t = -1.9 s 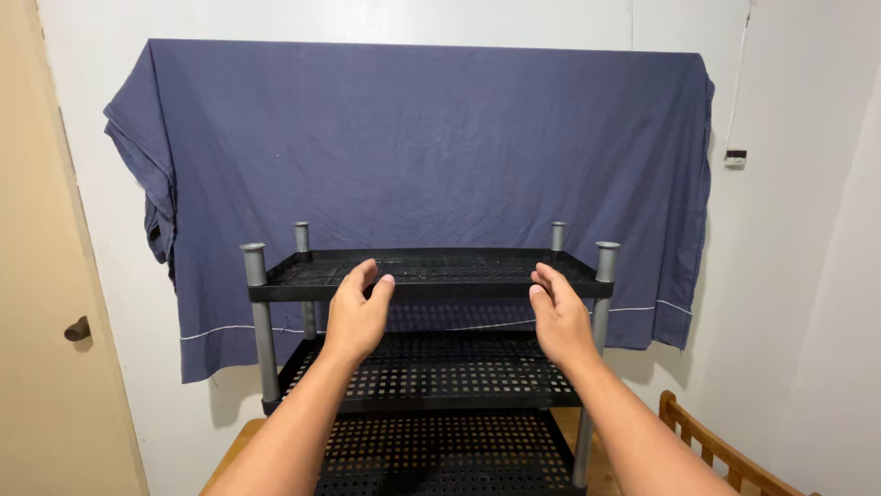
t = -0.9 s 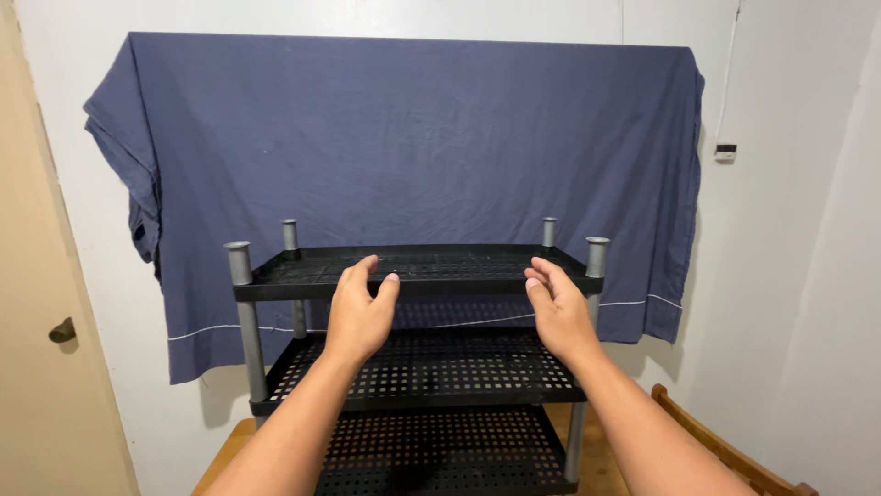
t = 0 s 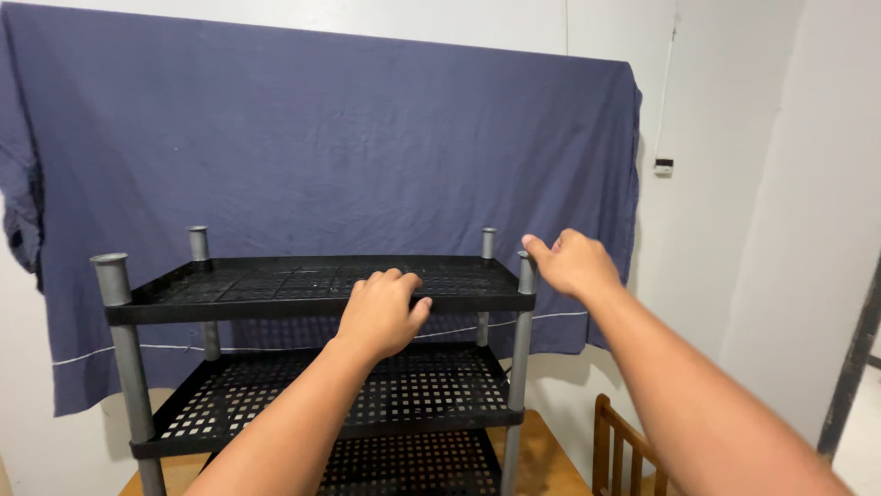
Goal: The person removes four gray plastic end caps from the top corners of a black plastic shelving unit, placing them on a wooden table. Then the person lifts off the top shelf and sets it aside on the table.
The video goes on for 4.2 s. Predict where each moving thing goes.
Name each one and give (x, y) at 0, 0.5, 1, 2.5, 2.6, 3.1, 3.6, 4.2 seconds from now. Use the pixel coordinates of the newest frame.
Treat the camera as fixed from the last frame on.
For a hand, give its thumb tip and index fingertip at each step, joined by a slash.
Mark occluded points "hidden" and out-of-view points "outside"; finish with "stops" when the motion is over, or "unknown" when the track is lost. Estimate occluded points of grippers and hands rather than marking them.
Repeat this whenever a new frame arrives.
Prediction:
gray plastic end cap: (527, 271) (508, 267) (510, 274) hidden (514, 275) (518, 259) (519, 255) (520, 251)
right hand: (528, 241)/(560, 256) (495, 238)/(536, 257) (509, 249)/(535, 259) (504, 247)/(517, 252) (504, 250)/(518, 251) (501, 244)/(515, 240) (506, 244)/(513, 247) (505, 243)/(527, 239)

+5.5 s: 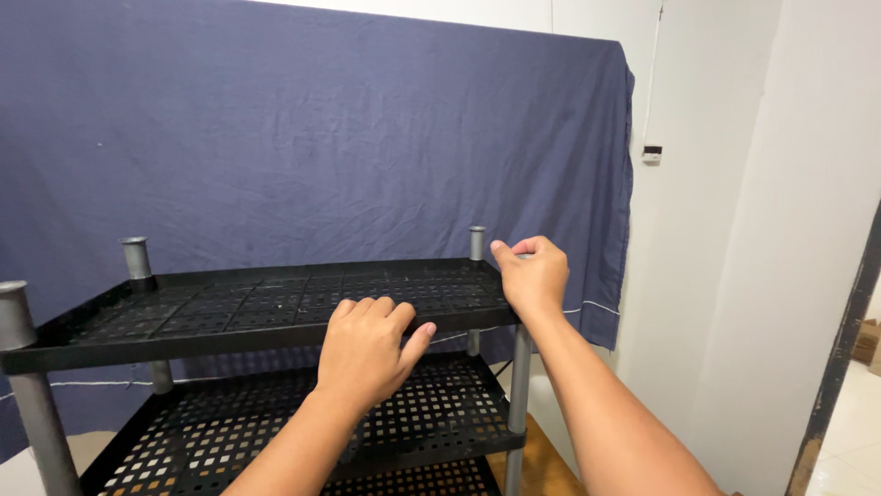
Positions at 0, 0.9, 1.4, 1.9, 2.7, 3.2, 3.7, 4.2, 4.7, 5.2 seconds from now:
left hand: (431, 327)/(401, 331) (461, 334)/(422, 332) (461, 330)/(422, 328) (461, 303)/(428, 297) (462, 306)/(423, 336) stops
right hand: (496, 245)/(516, 254) (501, 244)/(523, 248) (498, 247)/(512, 245) (504, 250)/(512, 254) (501, 255)/(511, 256) (499, 254)/(529, 246) (490, 252)/(500, 263) (494, 249)/(515, 253) (496, 255)/(518, 247) (494, 253)/(507, 252)

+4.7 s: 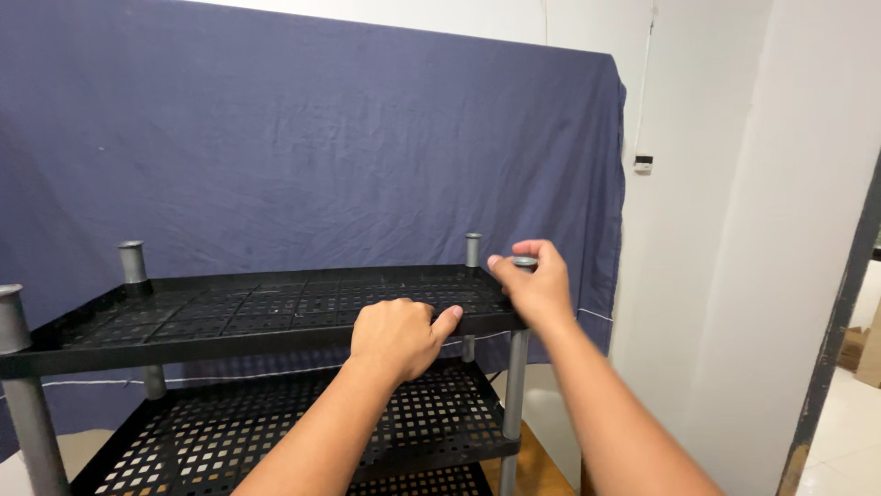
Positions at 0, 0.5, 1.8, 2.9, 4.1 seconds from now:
gray plastic end cap: (523, 269) (520, 279) (521, 270) (546, 247) (619, 322)
left hand: (460, 311)/(421, 343) (459, 310)/(422, 340) (457, 312)/(421, 342) (453, 310)/(418, 340) (446, 306)/(424, 323)
right hand: (493, 259)/(515, 252) (490, 257)/(504, 256) (491, 255)/(503, 259) (550, 264)/(563, 250) (617, 331)/(603, 317)

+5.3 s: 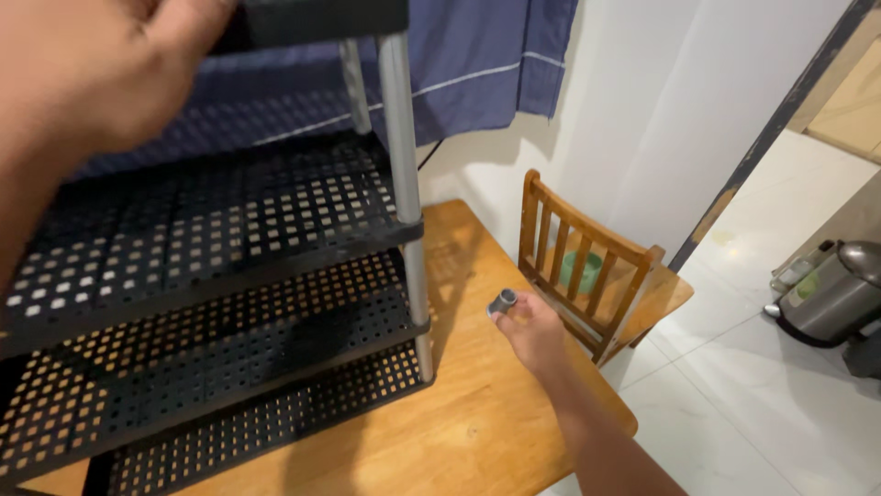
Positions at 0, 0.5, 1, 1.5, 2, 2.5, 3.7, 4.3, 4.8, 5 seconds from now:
gray plastic end cap: (502, 303) (492, 358) (502, 362) (502, 362) hidden hidden hidden hidden hidden hidden
right hand: (497, 316)/(505, 301) (487, 371)/(495, 356) (510, 352)/(521, 326) (541, 176)/(548, 155) outside outside outside outside outside outside

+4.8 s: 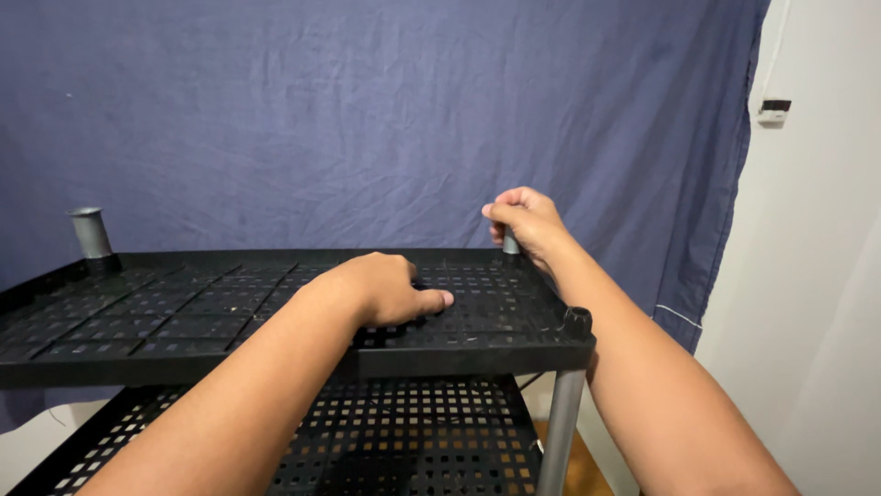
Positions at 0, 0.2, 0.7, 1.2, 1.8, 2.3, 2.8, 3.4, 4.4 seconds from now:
left hand: (448, 303)/(406, 290) (447, 303)/(404, 297) (447, 308)/(405, 291) (446, 304)/(406, 290) (446, 303)/(405, 308) (446, 269)/(410, 224) (442, 299)/(407, 259) (438, 293)/(398, 257) (437, 287)/(399, 241)

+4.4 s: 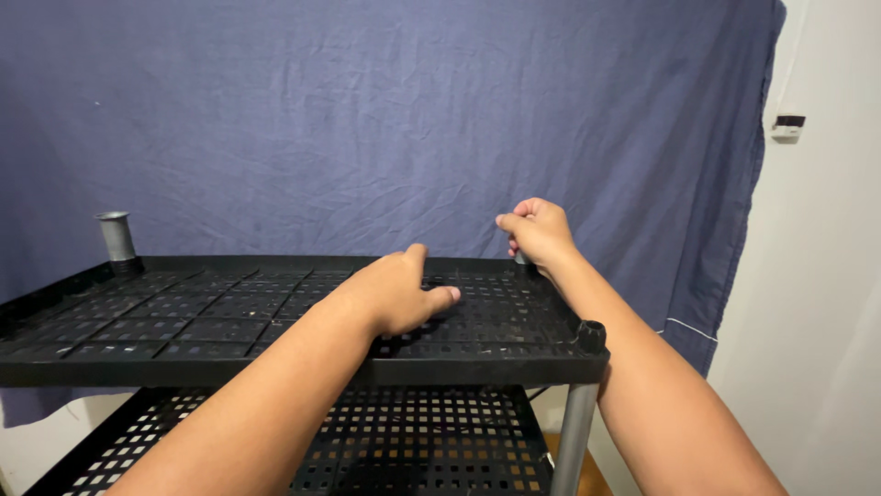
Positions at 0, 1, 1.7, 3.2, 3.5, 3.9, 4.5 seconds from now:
gray plastic end cap: (523, 245) (526, 244) (526, 241) (554, 212) (571, 215) (585, 246) (631, 306)
left hand: (454, 295)/(417, 250) (500, 306)/(450, 270) (499, 308)/(450, 272) (495, 306)/(449, 264) (495, 306)/(449, 263) (489, 300)/(449, 259) (558, 312)/(548, 282)
right hand: (497, 217)/(510, 217) (505, 234)/(531, 239) (503, 235)/(529, 232) (569, 214)/(575, 217) (583, 221)/(584, 225) (594, 257)/(582, 236) (637, 323)/(633, 292)

